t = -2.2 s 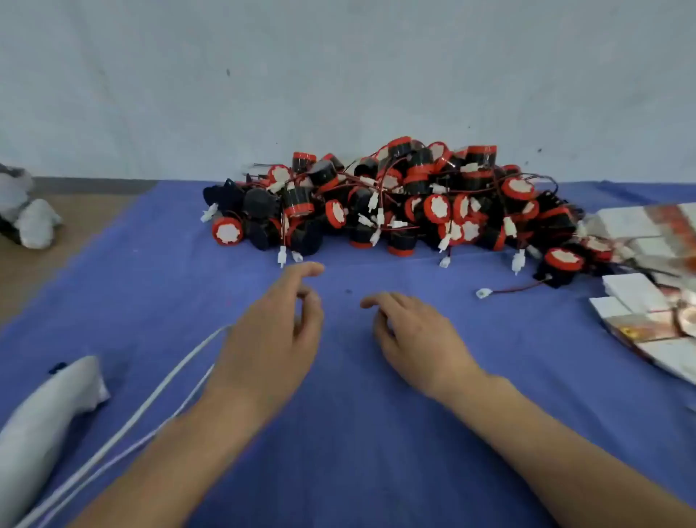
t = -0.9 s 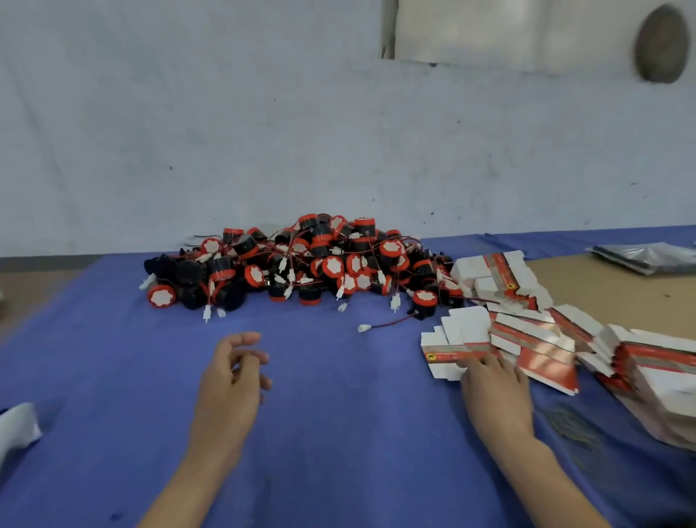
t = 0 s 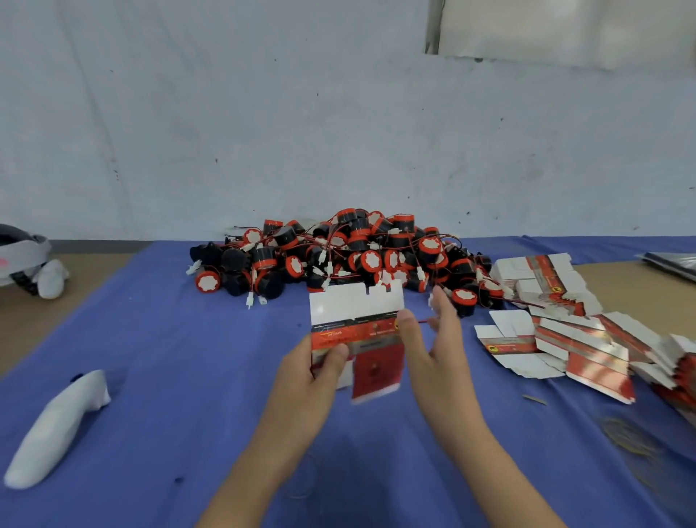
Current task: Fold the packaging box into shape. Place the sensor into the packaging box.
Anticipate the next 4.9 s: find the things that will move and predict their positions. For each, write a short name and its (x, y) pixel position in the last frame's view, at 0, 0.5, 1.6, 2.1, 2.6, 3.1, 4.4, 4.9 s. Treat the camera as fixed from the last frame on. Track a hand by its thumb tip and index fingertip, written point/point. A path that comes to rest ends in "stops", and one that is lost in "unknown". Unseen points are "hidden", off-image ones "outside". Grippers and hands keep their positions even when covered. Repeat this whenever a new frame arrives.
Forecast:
red and white packaging box: (358, 335) (358, 358) (341, 373) (342, 388) (360, 383) (360, 371) (378, 393) (378, 393)
left hand: (343, 344)/(353, 332) (370, 365)/(372, 331) (322, 337)/(325, 291) (333, 362)/(338, 357) (352, 340)/(363, 328) (350, 343)/(376, 337) (393, 292)/(407, 288) (464, 303)/(450, 303)
right hand: (402, 313)/(423, 279) (358, 326)/(366, 313) (350, 349)/(335, 341) (348, 372)/(328, 335) (367, 356)/(357, 335) (363, 356)/(363, 303) (393, 409)/(409, 343) (480, 330)/(479, 310)

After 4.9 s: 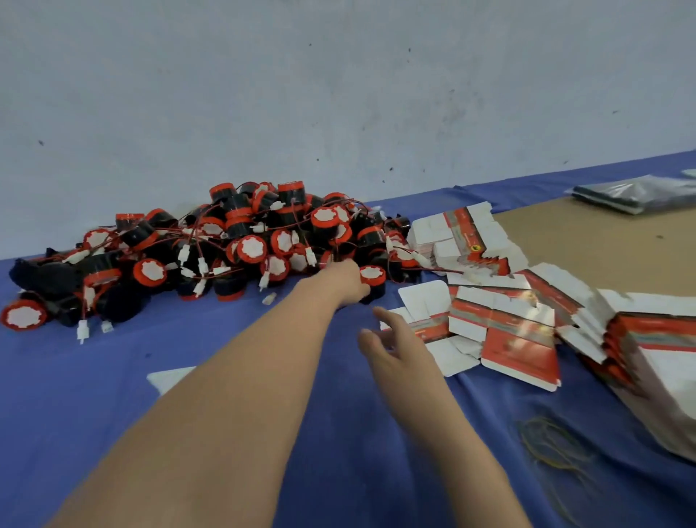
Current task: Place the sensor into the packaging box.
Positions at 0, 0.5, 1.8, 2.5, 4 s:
red and white packaging box: (172, 381) (172, 381) (172, 381) (201, 456) (179, 459)
red and black wired sensor: (371, 282) (401, 201) outside (78, 477) (72, 510)
left hand: (366, 286)/(351, 287) (418, 218)/(389, 177) (94, 450)/(100, 363) (148, 436)/(158, 395) (134, 420)/(137, 406)
right hand: (363, 331)/(366, 299) (425, 268)/(422, 256) (76, 368)/(98, 394) (211, 373)/(210, 393) (195, 432)/(176, 417)

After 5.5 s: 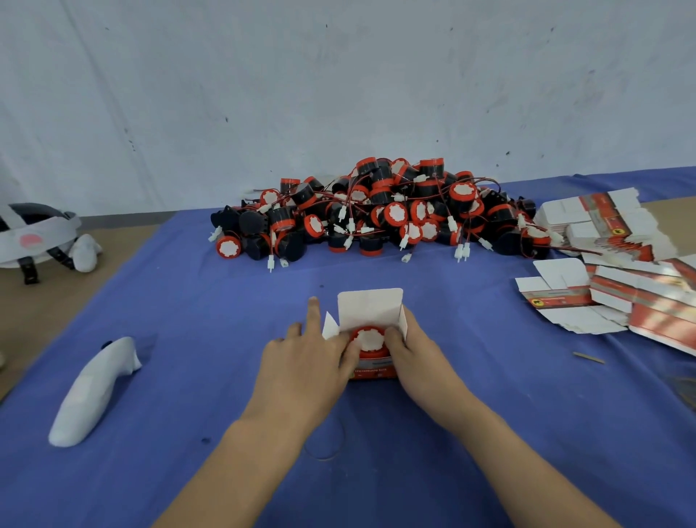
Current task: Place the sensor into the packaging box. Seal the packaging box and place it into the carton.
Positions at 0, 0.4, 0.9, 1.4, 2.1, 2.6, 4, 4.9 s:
red and white packaging box: (370, 351) (366, 352) (365, 354) (365, 356) (360, 370) (359, 376) (354, 383) (353, 376)
red and black wired sensor: (369, 343) (362, 345) (352, 357) (352, 357) (352, 357) (352, 357) hidden hidden
left hand: (352, 341)/(348, 329) (340, 348)/(338, 335) (324, 312)/(332, 306) (333, 319)/(342, 320) (358, 322)/(361, 321) (318, 351)/(348, 341) (341, 384)/(354, 367) (339, 376)/(353, 362)
right hand: (391, 327)/(369, 308) (387, 329)/(366, 320) (402, 308)/(361, 329) (393, 313)/(367, 319) (368, 343)/(359, 331) (387, 341)/(371, 344) (375, 375)/(351, 361) (372, 371)/(356, 360)

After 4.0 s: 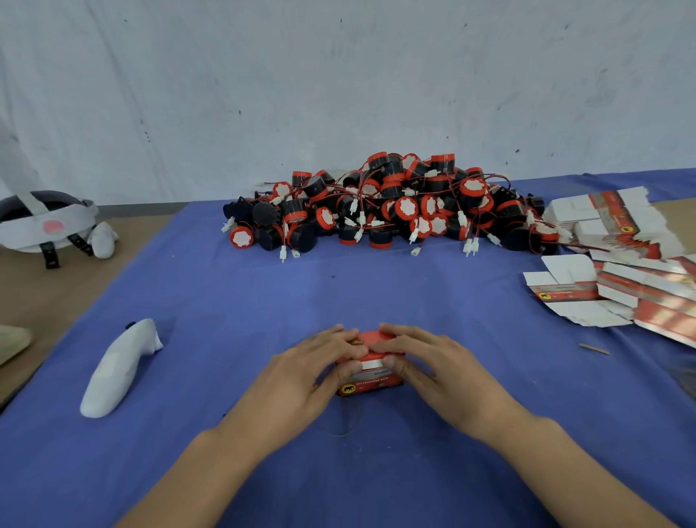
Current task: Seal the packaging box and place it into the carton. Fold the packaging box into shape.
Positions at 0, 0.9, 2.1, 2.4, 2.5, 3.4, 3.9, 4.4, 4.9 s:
red and white packaging box: (369, 365) (368, 359) outside hidden hidden hidden hidden hidden hidden
red and white packaging box: (652, 295) (652, 295) (652, 295) (652, 295) (652, 295) (652, 295) (639, 295) (485, 259) (412, 290)
left hand: (357, 365)/(368, 351) (355, 358)/(368, 345) (667, 321)/(658, 343) unknown
right hand: (390, 358)/(365, 345) (385, 355)/(371, 344) outside outside outside (538, 284)/(559, 262) (565, 292)/(564, 291) (545, 253)/(510, 251) (429, 263)/(435, 247)

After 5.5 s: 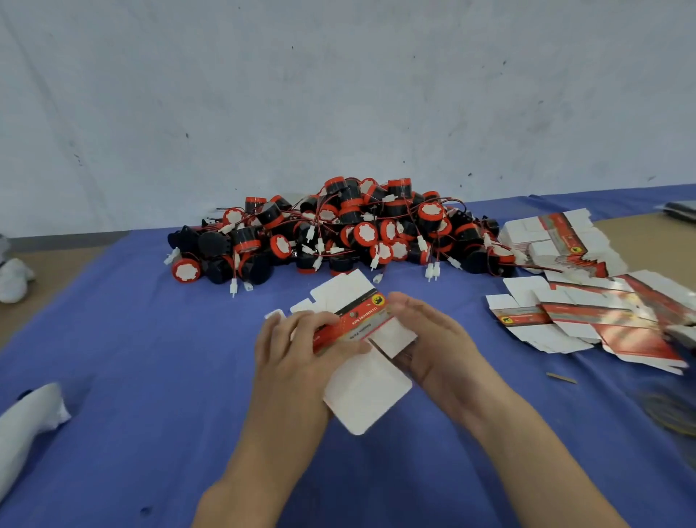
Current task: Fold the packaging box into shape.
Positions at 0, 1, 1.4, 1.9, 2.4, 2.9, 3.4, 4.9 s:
red and white packaging box: (348, 332) (330, 342) (333, 340) (333, 334) (352, 347) (353, 330) (353, 350) (371, 352)
left hand: (336, 395)/(363, 345) (280, 334)/(289, 330) (284, 333)/(291, 335) (365, 314)/(336, 300) (354, 325)/(354, 306) (373, 341)/(368, 308) (345, 318)/(354, 301) (323, 304)/(360, 296)
right hand: (390, 309)/(379, 298) (361, 351)/(360, 293) (353, 339)/(360, 294) (330, 379)/(357, 302) (374, 315)/(372, 280) (337, 377)/(351, 294) (377, 325)/(357, 284) (382, 347)/(367, 318)

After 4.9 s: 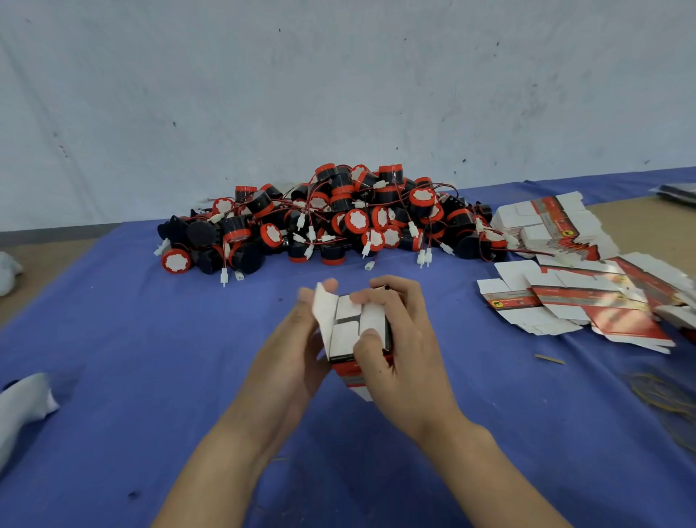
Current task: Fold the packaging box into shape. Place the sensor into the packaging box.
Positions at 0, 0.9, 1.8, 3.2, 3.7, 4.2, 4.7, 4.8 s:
red and white packaging box: (356, 335) (360, 332) (365, 320) (373, 316) stops
red and black wired sensor: hidden hidden hidden (435, 172) (477, 299) (417, 283) (291, 302) (288, 305)
left hand: (305, 287)/(345, 280) (337, 302)/(373, 302) (370, 350)/(390, 340) (436, 80)/(450, 84) (474, 142)/(497, 133) (405, 314)/(411, 306) (274, 302)/(313, 298) (265, 295)/(303, 302)
right hand: (366, 330)/(352, 302) (356, 326)/(361, 271) (478, 318)/(472, 290) (524, 248)/(545, 221) (455, 279)/(433, 268) (438, 241)/(403, 250) (272, 339)/(264, 275) (277, 349)/(268, 267)

